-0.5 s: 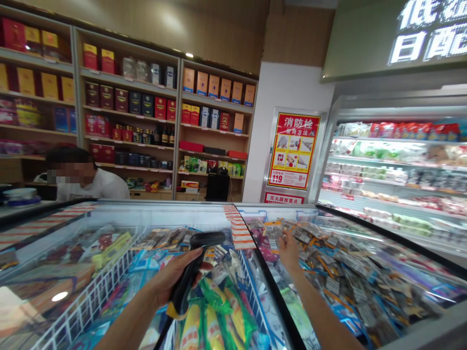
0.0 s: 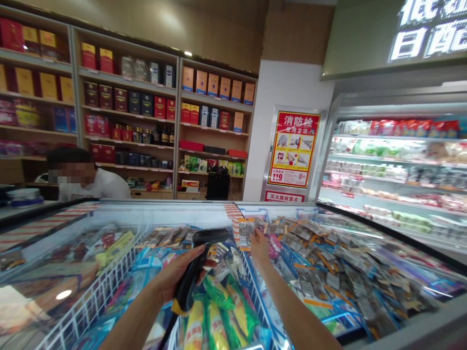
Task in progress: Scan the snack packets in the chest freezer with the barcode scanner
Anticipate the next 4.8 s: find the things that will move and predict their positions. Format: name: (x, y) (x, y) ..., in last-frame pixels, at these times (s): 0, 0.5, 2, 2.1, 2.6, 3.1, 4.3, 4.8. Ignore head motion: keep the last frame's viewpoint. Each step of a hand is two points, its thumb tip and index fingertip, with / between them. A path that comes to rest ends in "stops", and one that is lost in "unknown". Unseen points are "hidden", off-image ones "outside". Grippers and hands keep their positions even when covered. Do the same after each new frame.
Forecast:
black and yellow barcode scanner: (196, 264) (198, 263) (187, 275) (191, 275) (197, 279) (200, 268) (211, 261) (198, 261)
orange-edged snack packet: hidden hidden hidden hidden (288, 258) (254, 242) (257, 236) (232, 240)
left hand: (206, 246)/(209, 256) (209, 247)/(210, 256) (202, 255)/(203, 261) (206, 255)/(207, 263) (212, 258)/(213, 265) (212, 248)/(212, 259) (223, 248)/(222, 255) (213, 248)/(211, 255)
right hand: (251, 234)/(249, 228) (254, 236)/(251, 229) (286, 255)/(290, 248) (294, 262)/(301, 256) (287, 260)/(288, 252) (255, 239)/(255, 232) (261, 239)/(258, 233) unknown

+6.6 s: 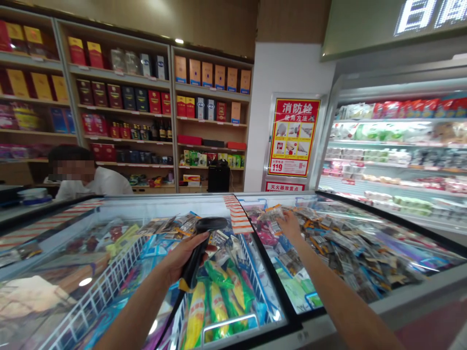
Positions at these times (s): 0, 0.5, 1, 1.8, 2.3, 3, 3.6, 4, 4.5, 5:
black and yellow barcode scanner: (198, 248) (187, 251) (191, 249) (186, 245) (151, 259) (180, 255) (210, 253) (208, 253) (203, 251) (202, 247)
orange-edged snack packet: (275, 215) (244, 230) (246, 229) (246, 228) hidden hidden hidden hidden hidden hidden
blue-edged snack packet: hidden hidden hidden hidden hidden hidden hidden (283, 244) (276, 228) (253, 224)
left hand: (209, 233)/(210, 241) (197, 234)/(200, 241) (201, 234)/(202, 242) (195, 231)/(195, 241) (165, 242)/(164, 250) (192, 241)/(193, 248) (222, 240)/(221, 247) (219, 239)/(220, 246) (214, 235)/(215, 243) (212, 233)/(214, 242)
right hand: (274, 219)/(275, 216) (246, 229)/(246, 223) (248, 228)/(248, 223) (248, 229)/(249, 219) unknown

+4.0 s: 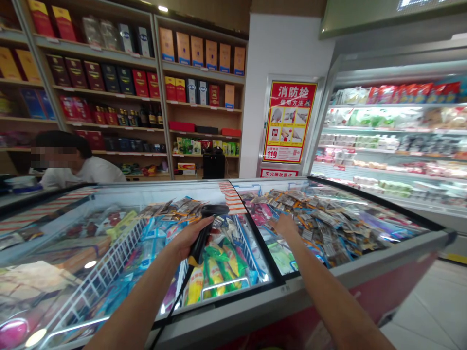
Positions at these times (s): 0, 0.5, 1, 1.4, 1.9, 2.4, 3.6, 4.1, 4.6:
black and yellow barcode scanner: (204, 230) (199, 228) (198, 225) (202, 225) (205, 224) (209, 225) (191, 220) (198, 220) (209, 216)
blue-edged snack packet: (273, 223) (267, 209) (245, 206) (247, 207) (248, 208) (250, 209) hidden hidden hidden
left hand: (213, 218)/(214, 224) (208, 215)/(209, 222) (206, 212)/(209, 221) (208, 212)/(212, 221) (212, 212)/(215, 221) (215, 213)/(218, 220) (197, 209)/(199, 215) (204, 209)/(207, 215) (216, 206)/(219, 214)
right hand: (269, 221)/(279, 218) (264, 213)/(267, 212) (245, 209)/(246, 206) (247, 209)/(248, 207) (247, 209)/(249, 208) (249, 208)/(251, 207) (263, 197)/(266, 196) (268, 210)/(273, 215) unknown

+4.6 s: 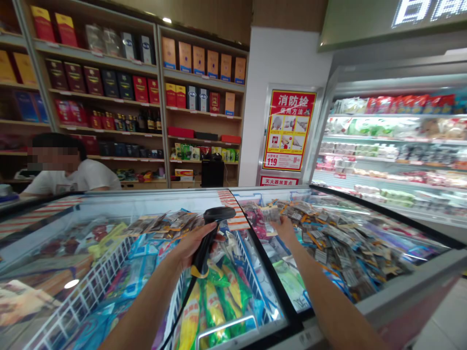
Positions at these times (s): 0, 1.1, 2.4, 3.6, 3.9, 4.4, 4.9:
black and yellow barcode scanner: (208, 236) (183, 236) (203, 234) (219, 236) (220, 237) (220, 239) (201, 231)
left hand: (217, 223)/(220, 233) (196, 223)/(193, 228) (213, 221)/(211, 228) (227, 222)/(228, 230) (229, 224)/(230, 232) (226, 223)/(228, 232) (211, 221)/(209, 227)

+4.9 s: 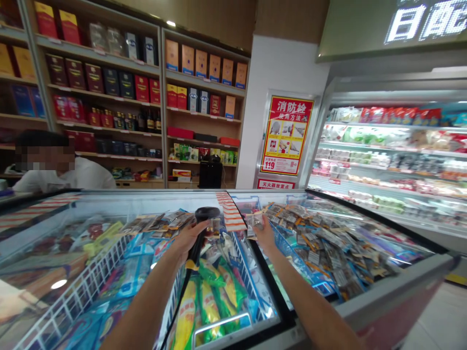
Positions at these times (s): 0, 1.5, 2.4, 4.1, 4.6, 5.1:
black and yellow barcode scanner: (201, 231) (227, 235) (234, 233) (230, 234) (208, 234) (172, 239)
blue-edged snack packet: hidden hidden (292, 213) (265, 219) (260, 220) (228, 225)
left hand: (211, 222)/(209, 227) (236, 223)/(237, 229) (240, 221)/(241, 228) (241, 224)/(240, 230) (222, 222)/(219, 228) (188, 226)/(186, 231)
right hand: (254, 227)/(261, 214) (314, 241)/(323, 232) (285, 219)/(288, 218) (266, 220)/(267, 216) (264, 221)/(265, 213) (233, 224)/(233, 213)

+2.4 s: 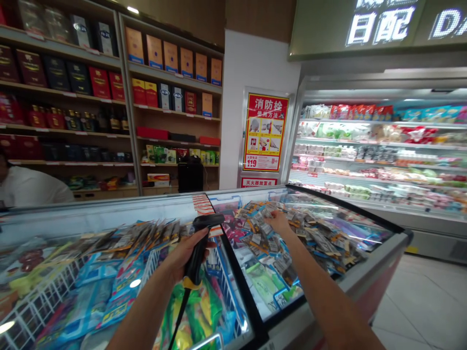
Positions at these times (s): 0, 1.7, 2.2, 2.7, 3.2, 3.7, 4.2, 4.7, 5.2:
black and yellow barcode scanner: (200, 245) (191, 249) (166, 251) (112, 266) (112, 266) (162, 252) (179, 252) (170, 250) (169, 255)
blue-edged snack packet: (269, 212) (241, 222) (236, 223) (200, 234) (174, 241) hidden hidden hidden hidden
orange-edged snack packet: hidden hidden hidden hidden hidden hidden (247, 230) (247, 222) (238, 222)
left hand: (208, 230)/(209, 238) (204, 235)/(204, 242) (183, 235)/(182, 241) (136, 246)/(135, 252) (132, 245)/(133, 251) (177, 236)/(176, 241) (192, 236)/(191, 241) (182, 234)/(185, 239) (183, 238)/(185, 247)
right hand: (262, 219)/(265, 218) (242, 223)/(244, 218) (239, 224)/(241, 216) (206, 232)/(207, 219) (173, 235)/(187, 225) (238, 223)/(244, 216) (247, 231)/(253, 225) (250, 222)/(251, 218) (239, 223)/(242, 215)

